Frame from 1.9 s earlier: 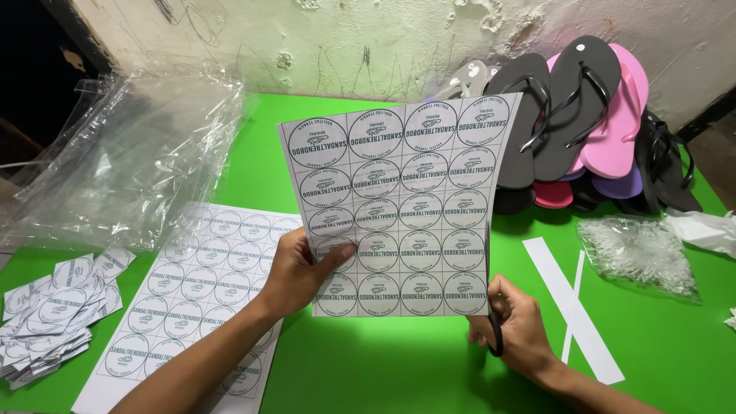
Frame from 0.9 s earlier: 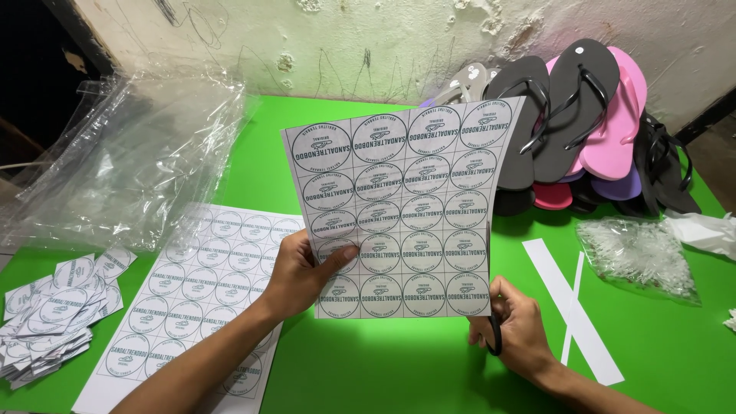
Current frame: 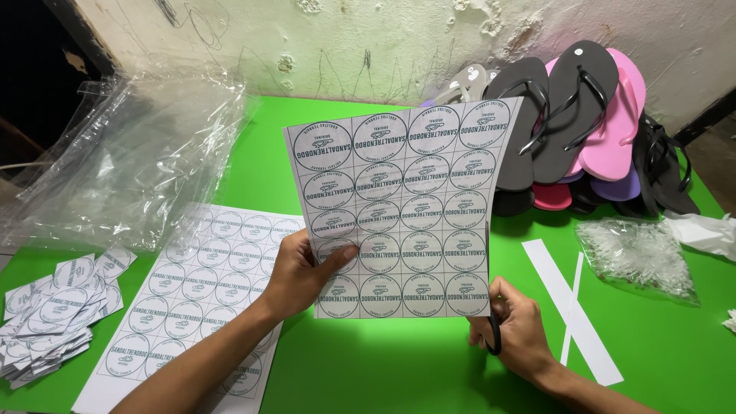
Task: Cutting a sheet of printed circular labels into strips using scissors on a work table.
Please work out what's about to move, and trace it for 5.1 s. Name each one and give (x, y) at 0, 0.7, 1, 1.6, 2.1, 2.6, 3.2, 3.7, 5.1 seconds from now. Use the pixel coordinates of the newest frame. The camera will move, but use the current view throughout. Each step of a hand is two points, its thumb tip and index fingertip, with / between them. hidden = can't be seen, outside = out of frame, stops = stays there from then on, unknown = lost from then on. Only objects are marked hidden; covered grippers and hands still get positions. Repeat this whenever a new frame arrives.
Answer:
sheet of printed circular labels: (403, 212) (407, 224) (409, 224) (409, 224) (408, 223) (408, 221) (393, 229) (401, 242) (402, 244)
right hand: (465, 311)/(487, 313) (470, 316)/(492, 311) (473, 321)/(487, 312) (476, 321)/(487, 314) (476, 322)/(486, 313) (475, 323)/(487, 313) (461, 325)/(486, 316) (460, 318)/(488, 311) (460, 318)/(485, 313)

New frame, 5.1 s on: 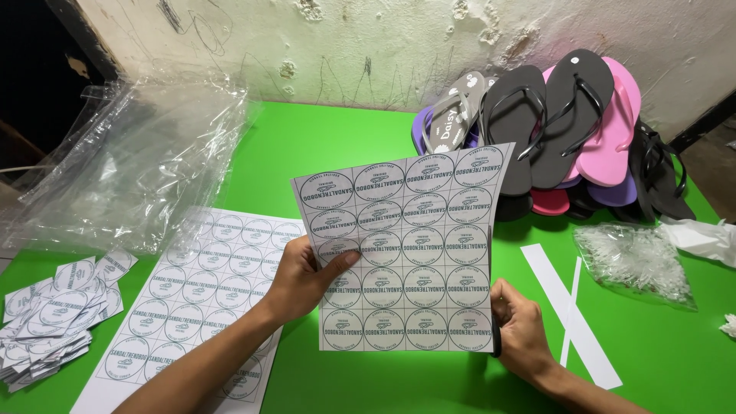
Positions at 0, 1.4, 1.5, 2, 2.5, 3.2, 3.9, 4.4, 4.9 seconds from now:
sheet of printed circular labels: (403, 247) (405, 255) (405, 256) (406, 255) (406, 255) (403, 254) (403, 270) stops
left hand: (355, 256)/(361, 243) (359, 260)/(362, 253) (358, 259)/(364, 249) (358, 261)/(365, 240) (358, 261)/(364, 240) (344, 245)/(353, 233) (347, 246)/(342, 260) (348, 248)/(358, 237) (347, 247)/(356, 235)

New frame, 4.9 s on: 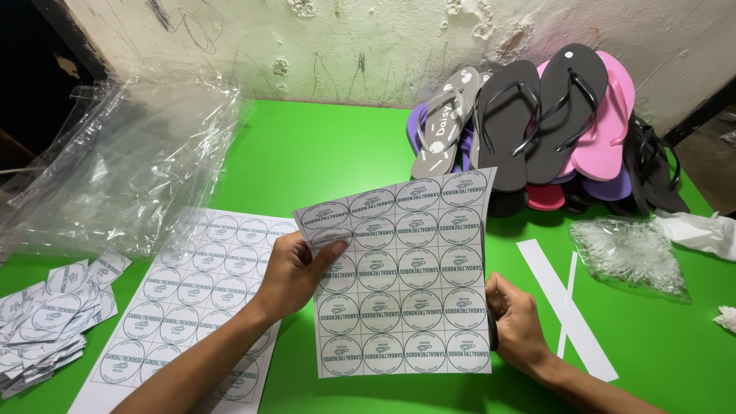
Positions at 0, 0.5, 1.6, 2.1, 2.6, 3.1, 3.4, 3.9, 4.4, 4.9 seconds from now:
sheet of printed circular labels: (398, 270) (398, 269) (402, 283) (402, 283) (402, 282) (402, 283) (403, 284) (401, 283) (404, 293) (406, 293)
left hand: (342, 247)/(351, 234) (343, 246)/(351, 237) (349, 253)/(340, 269) (349, 252)/(348, 265) (349, 254)/(343, 268) (349, 253)/(344, 265) (350, 254)/(342, 270) (349, 254)/(354, 259) (352, 259)/(343, 275) (353, 260)/(350, 272)

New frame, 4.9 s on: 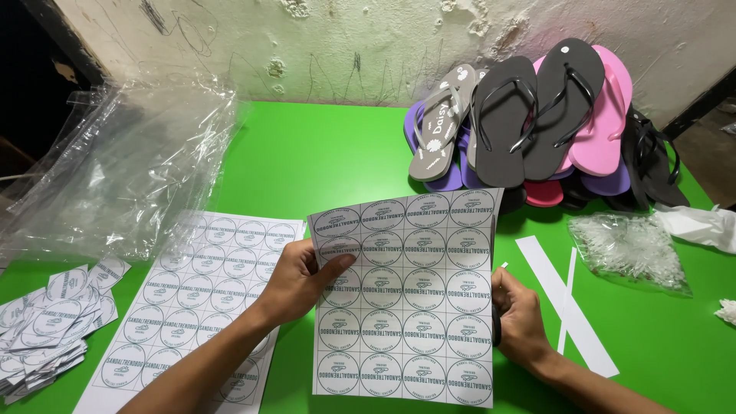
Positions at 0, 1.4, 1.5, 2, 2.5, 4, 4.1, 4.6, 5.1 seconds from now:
sheet of printed circular labels: (404, 292) (398, 293) (399, 294) (401, 304) (402, 305) (403, 311) stops
left hand: (350, 260)/(347, 272) (347, 255)/(326, 279) (348, 256)/(320, 286) (352, 261)/(325, 287) (352, 261)/(330, 286) (356, 264)/(332, 287) (357, 267)/(338, 286) stops

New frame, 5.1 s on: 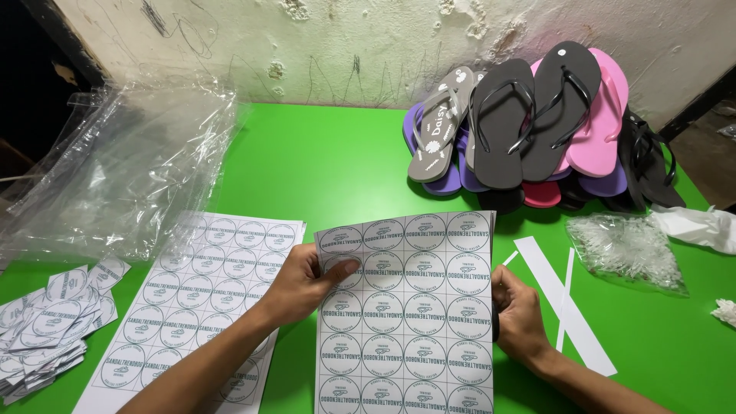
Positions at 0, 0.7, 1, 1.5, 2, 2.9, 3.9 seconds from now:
sheet of printed circular labels: (405, 312) (405, 314) (405, 315) (404, 314) (396, 282) (436, 217) (360, 226)
black-handled scissors: (495, 294) (496, 291) (496, 291) (494, 291) (499, 267) (617, 217) (488, 198)
left hand: (357, 267)/(338, 288) (359, 269)/(344, 287) (359, 269)/(350, 284) (357, 269)/(354, 278) (338, 245)/(345, 245) (231, 241)/(339, 224) (314, 235)/(320, 232)
right hand: (461, 307)/(489, 304) (463, 305)/(491, 301) (462, 306)/(487, 301) (463, 305)/(490, 303) (479, 282)/(483, 281) (556, 247)/(583, 223) (455, 214)/(471, 207)

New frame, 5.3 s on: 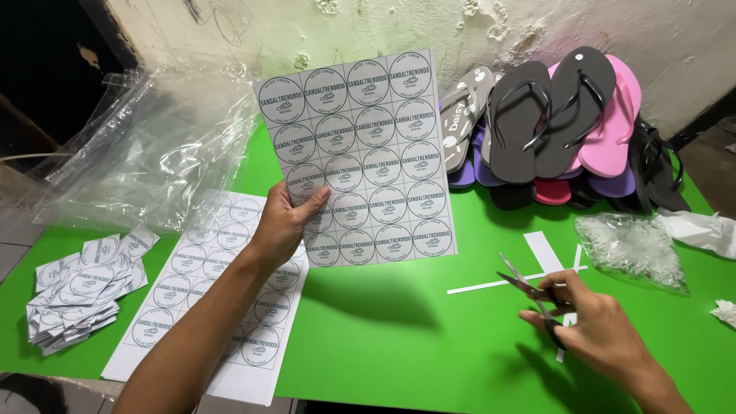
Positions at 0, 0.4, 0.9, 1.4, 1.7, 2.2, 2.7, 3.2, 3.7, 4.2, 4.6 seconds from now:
sheet of printed circular labels: (359, 163) (360, 167) (371, 172) (358, 154) (375, 170) (381, 172) (386, 167) (393, 164) (386, 159) (390, 163) (392, 165)
black-handled scissors: (536, 294) (519, 337) (552, 286) (480, 290) (477, 293) (482, 292) stops
thin white paper strip: (516, 281) (554, 299) (611, 321) stops
left hand: (328, 190)/(334, 178) (329, 189)/(327, 194) (339, 195)/(320, 214) (330, 187)/(310, 209) (353, 209)/(331, 211) (354, 209)/(356, 192) (353, 207)/(359, 199) (352, 209)/(356, 191) (344, 201)/(346, 188) (346, 205)/(350, 191) (349, 206)/(352, 195)
right hand: (528, 324)/(541, 287) (531, 368)/(523, 324) (531, 310)/(540, 282) (466, 311)/(479, 297) (463, 317)/(479, 303) (465, 312)/(479, 302) (464, 309)/(466, 295) stops

